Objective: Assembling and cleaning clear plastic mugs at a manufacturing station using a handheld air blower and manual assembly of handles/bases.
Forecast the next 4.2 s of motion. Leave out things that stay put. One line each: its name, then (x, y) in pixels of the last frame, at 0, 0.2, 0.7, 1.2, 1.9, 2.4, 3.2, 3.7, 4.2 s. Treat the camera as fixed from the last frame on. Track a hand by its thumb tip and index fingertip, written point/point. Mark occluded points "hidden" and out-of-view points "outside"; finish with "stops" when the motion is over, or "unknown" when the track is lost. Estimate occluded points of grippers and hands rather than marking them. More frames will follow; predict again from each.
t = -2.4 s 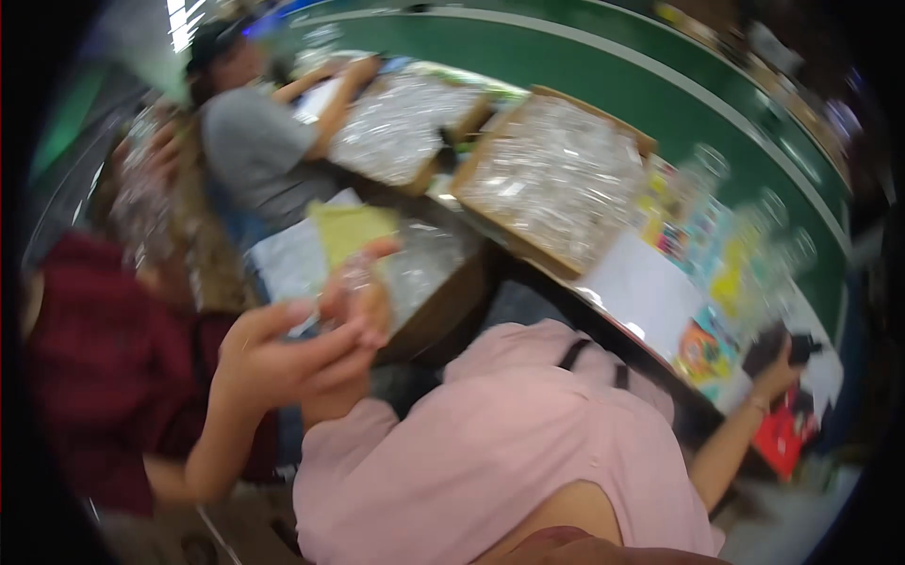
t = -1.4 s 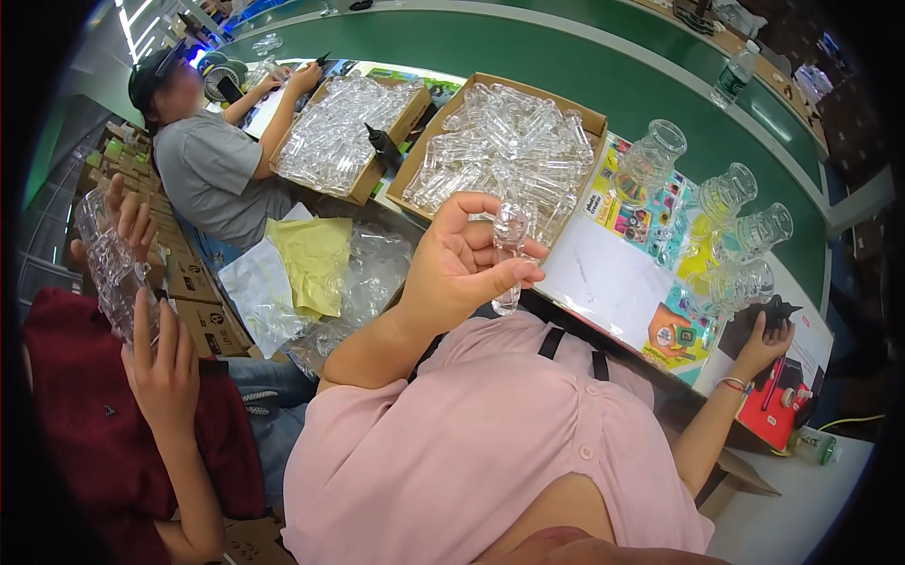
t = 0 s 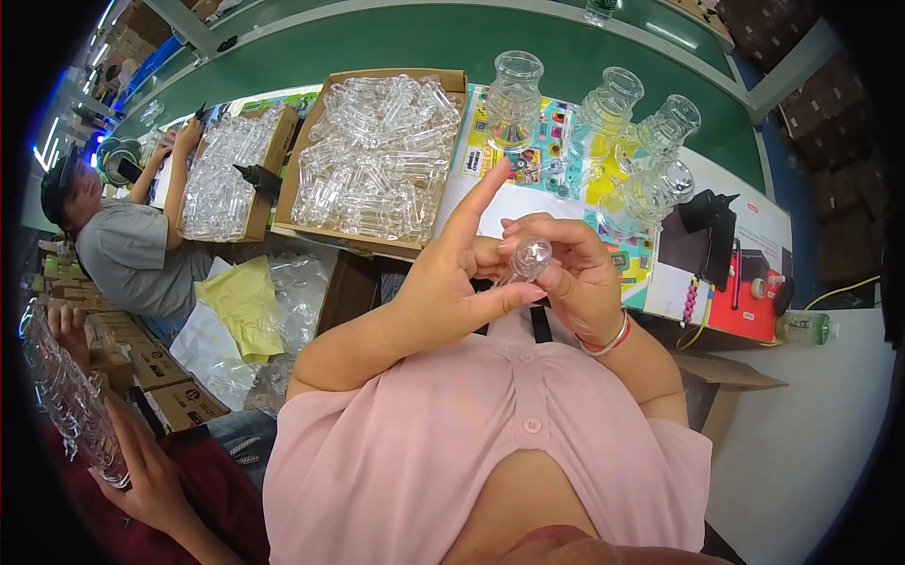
clear plastic mug body: (74, 395) (74, 395) (74, 395) (123, 349) (246, 216) (492, 193) (516, 219) (519, 221) (527, 234)
clear plastic mug handle: (526, 264) (524, 271) (545, 261) (499, 255) (531, 265) (571, 268) (565, 284) (559, 283) (558, 287)
left hand: (535, 296)/(493, 168) (535, 294)/(498, 171) (113, 289)/(114, 254) (146, 303)/(153, 242) (225, 219)/(267, 177) (502, 234)/(425, 129) (475, 322)/(429, 192) (470, 328)/(417, 196) (485, 348)/(429, 212)
right hand: (551, 278)/(534, 229) (551, 277)/(535, 230) (579, 240)/(551, 197) (524, 239)/(522, 189) (576, 241)/(553, 197) (604, 252)/(587, 209) (590, 288)/(578, 238) (578, 294)/(579, 242) (562, 307)/(582, 259)

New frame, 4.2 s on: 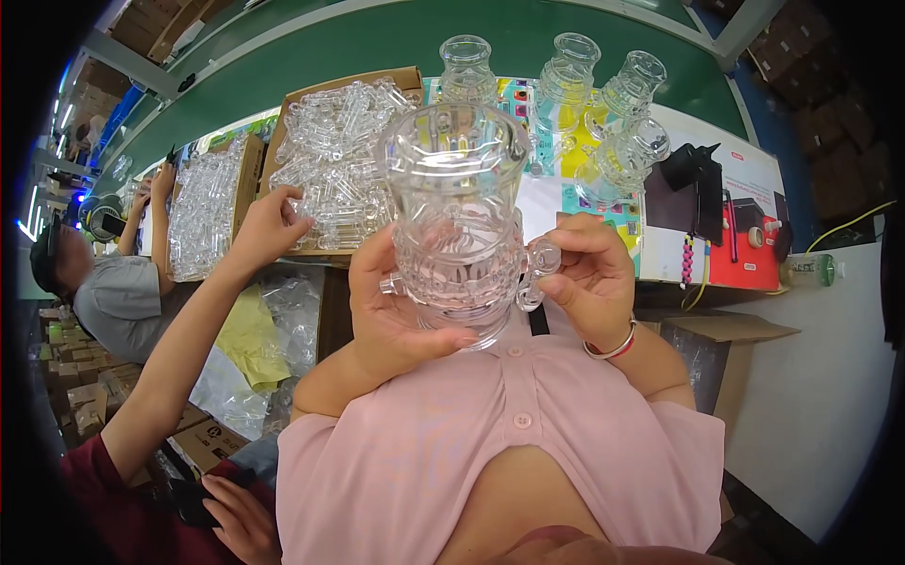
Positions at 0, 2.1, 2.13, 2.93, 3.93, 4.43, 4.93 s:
black squeeze bottle with nozzle: (684, 165) (684, 165) (684, 165) (684, 165) (693, 169) (697, 171) (695, 202)
clear plastic mug body: (455, 233) (455, 288) (478, 309) (532, 386) (526, 197) (512, 210) (512, 210)
clear plastic mug handle: (536, 273) (543, 289) (551, 309) hidden hidden hidden (467, 193)
left hand: (469, 347)/(388, 219) (482, 311)/(492, 237) (487, 320)/(498, 243) (502, 423)/(579, 331) (504, 241)/(513, 176) (523, 150)/(527, 133) (518, 187)/(497, 141)
right hand: (544, 293)/(557, 239) (563, 290)/(528, 247) (582, 299)/(534, 250) (599, 370)/(512, 361) (690, 168)/(725, 171) (680, 165)/(703, 168) (673, 243)/(703, 184)

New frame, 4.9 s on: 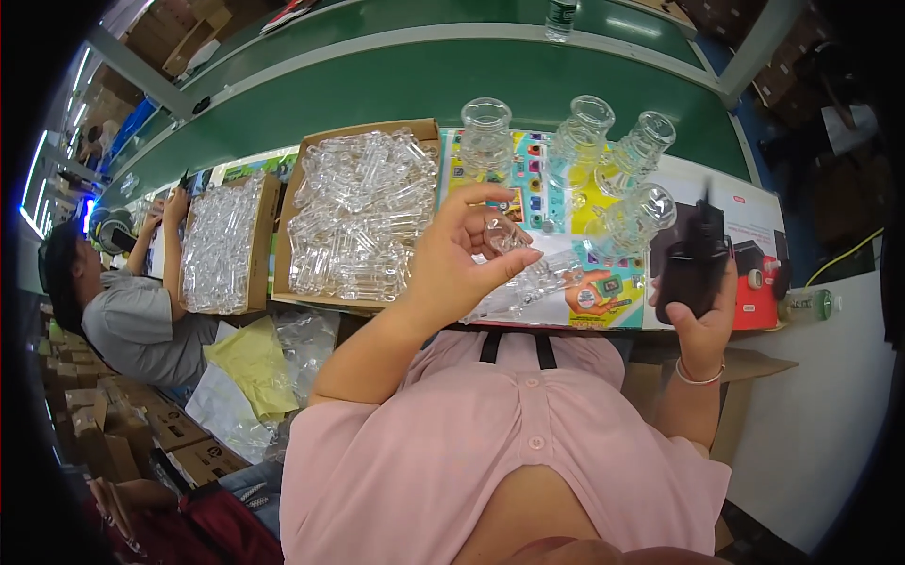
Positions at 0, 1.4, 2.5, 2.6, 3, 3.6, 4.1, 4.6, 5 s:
black squeeze bottle with nozzle: (694, 266) (635, 297) (633, 331) (635, 339) (625, 387) (611, 403) (615, 411) (648, 375) (681, 267)
clear plastic mug handle: (505, 237) (525, 263) (519, 288) (518, 290) (521, 320) (515, 327) (514, 332) (519, 320) (530, 328)
left hand: (535, 258)/(516, 214) (513, 300)/(496, 259) (513, 311)/(517, 265) (513, 312)/(516, 265) (513, 328)/(506, 259) (507, 339)/(494, 269) (507, 345)/(497, 275) (516, 338)/(502, 282) (518, 337)/(512, 270)
right hand: (672, 304)/(703, 245) (672, 320)/(674, 241) (630, 379)/(672, 285) (626, 387)/(672, 300) (640, 455)/(690, 357) (628, 407)/(651, 402) (632, 415)/(651, 410) (643, 437)/(689, 343) (725, 255)/(710, 209)

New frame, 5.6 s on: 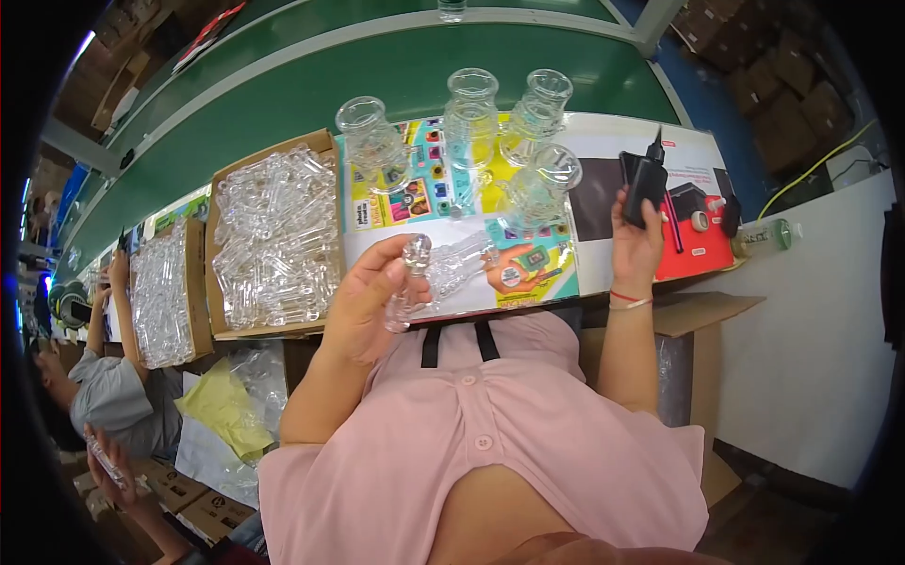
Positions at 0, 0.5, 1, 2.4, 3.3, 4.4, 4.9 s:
black squeeze bottle with nozzle: (645, 186) (626, 175) (617, 180) stops
clear plastic mug body: (450, 267) (450, 267) (450, 267) (426, 306) (427, 285) (382, 204) (382, 204)
clear plastic mug body: (539, 189) (539, 189) (539, 189) (539, 189) (539, 189) (536, 217) (498, 257)
clear plastic mug handle: (387, 262) (387, 262) (387, 262) (384, 355) (386, 328) (357, 248) (357, 248)
clear plastic mug handle: (409, 280) (401, 225) (491, 271) (523, 326) (548, 308) (604, 271) (560, 303)
left hand: (394, 264)/(407, 239) (389, 213)/(396, 204) (476, 274)/(469, 269) (459, 398)/(401, 284) (444, 350)/(411, 262) (542, 269)/(521, 193) (511, 334)/(476, 234)
right hand: (655, 203)/(644, 192) (604, 178)/(635, 170) (546, 294)/(553, 245) (528, 345)/(528, 295) (566, 291)/(548, 254) (628, 261)/(618, 234) (577, 311)/(575, 261)

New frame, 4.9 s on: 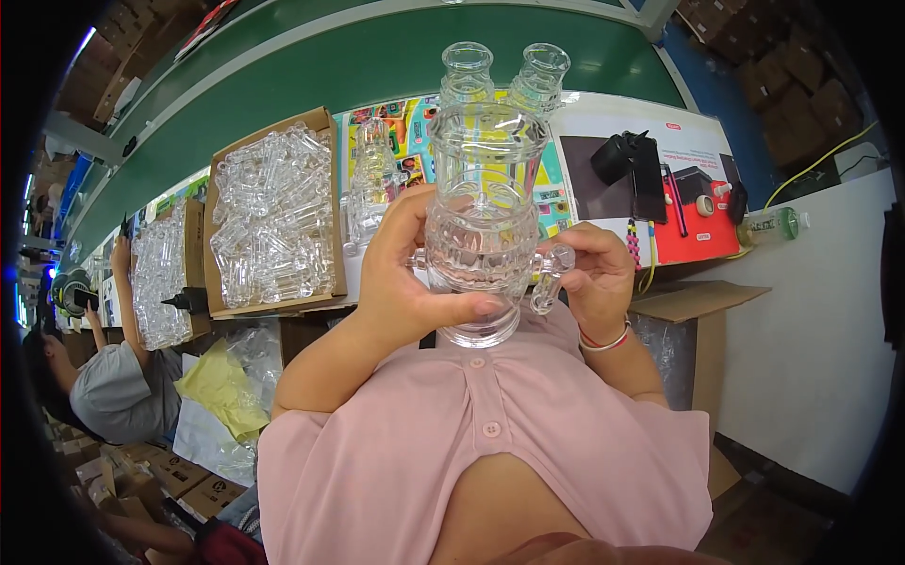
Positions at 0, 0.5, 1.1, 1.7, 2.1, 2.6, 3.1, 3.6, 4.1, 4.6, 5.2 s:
black squeeze bottle with nozzle: (615, 157) (615, 157) (615, 157) (615, 157) (615, 157) (615, 157) (632, 156) (669, 165) (675, 183) (654, 219) (622, 231)
clear plastic mug body: (484, 226) (480, 227) (544, 448) (425, 208) (523, 213) (514, 207) stops
clear plastic mug handle: (552, 277) (526, 280) hidden hidden (492, 251) (484, 245) stops
clear plastic mug handle: hidden hidden hidden hidden (457, 169) (457, 169) (457, 169) (457, 169) (457, 169) (431, 192) (384, 236)
left hand: (494, 305)/(461, 202) (485, 312)/(446, 209) (500, 419)/(515, 363) (418, 257)/(391, 204) (466, 340)/(487, 287) (293, 285)/(288, 273) (202, 303)/(206, 302) (163, 295)/(153, 297) (133, 278)/(124, 272) (473, 183)/(461, 167) (397, 241)/(380, 210)
right hand: (567, 284)/(567, 234) (534, 299)/(550, 247) (599, 376)/(505, 358) (454, 310)/(477, 217) (539, 240)/(546, 206) (619, 187)/(655, 172) (612, 158)/(628, 159) (651, 156)/(657, 156) (663, 174)/(672, 169) (636, 216)/(641, 194) (607, 250)/(627, 209)

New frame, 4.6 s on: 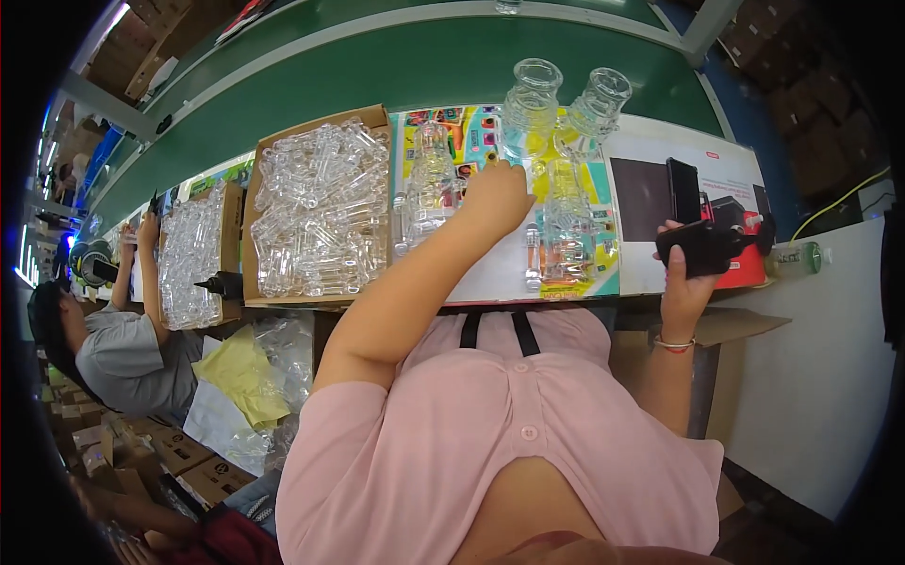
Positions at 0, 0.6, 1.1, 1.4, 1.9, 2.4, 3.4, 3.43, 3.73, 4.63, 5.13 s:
black squeeze bottle with nozzle: (700, 249) (673, 258) (651, 270) (645, 259) (670, 240) (687, 215) (605, 324) (605, 326) (600, 331) (604, 347) (610, 391)
clear plastic mug handle: (487, 201) (444, 242) (493, 273) (486, 273) (477, 272) (489, 262) (511, 261) (511, 261) (512, 261) (493, 285) (507, 303)
left hand: (526, 196)/(514, 179) (459, 248)/(446, 216) (506, 273)/(502, 235) (504, 284)/(521, 258) (459, 292)/(454, 269) (477, 286)/(471, 260) (490, 305)/(469, 271) (491, 305)/(470, 271) (492, 304)/(471, 270) (492, 305)/(488, 263) (497, 318)/(485, 256)
right hand: (680, 243)/(686, 222) (654, 274)/(674, 236) (640, 295)/(659, 241) (637, 290)/(663, 242) (698, 254)/(680, 224) (721, 236)/(704, 214) (670, 343)/(660, 264) (667, 346)/(658, 266) (656, 359)/(661, 274) (614, 372)/(653, 300) (611, 429)/(655, 349)

